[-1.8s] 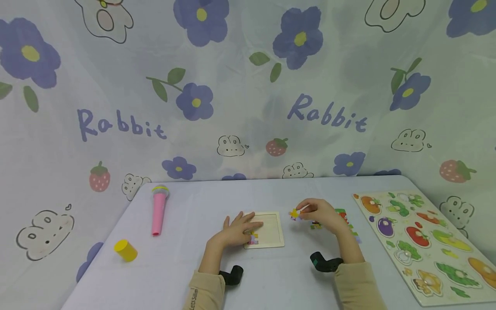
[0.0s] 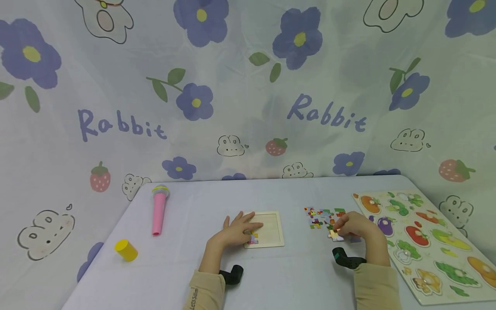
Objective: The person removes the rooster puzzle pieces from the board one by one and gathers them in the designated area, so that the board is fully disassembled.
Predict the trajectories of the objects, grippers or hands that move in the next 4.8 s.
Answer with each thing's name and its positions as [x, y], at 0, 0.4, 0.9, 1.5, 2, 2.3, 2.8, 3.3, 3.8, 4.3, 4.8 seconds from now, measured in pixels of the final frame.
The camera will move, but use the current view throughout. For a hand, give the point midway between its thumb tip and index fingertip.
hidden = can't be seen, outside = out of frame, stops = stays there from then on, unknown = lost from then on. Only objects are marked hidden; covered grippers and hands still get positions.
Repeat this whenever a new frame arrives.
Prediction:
purple corner puzzle piece: [253, 239] [253, 239] [253, 239] [253, 239] [253, 239] [253, 239] [253, 239] [253, 239] [252, 236] [262, 227] [286, 213]
right hand: [335, 235] [333, 228] [311, 209] [292, 210] [275, 218] [266, 226] [256, 236] [250, 240] [249, 237] [260, 224] [285, 211]

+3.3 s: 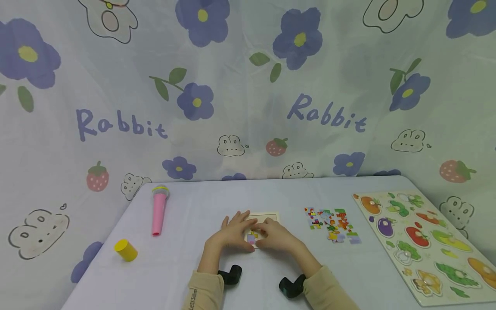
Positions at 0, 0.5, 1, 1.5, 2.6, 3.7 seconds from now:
purple corner puzzle piece: [252, 238] [252, 236] [262, 227] [286, 213] [319, 229] [319, 235]
right hand: [249, 240] [249, 237] [260, 224] [285, 211] [316, 225] [314, 227]

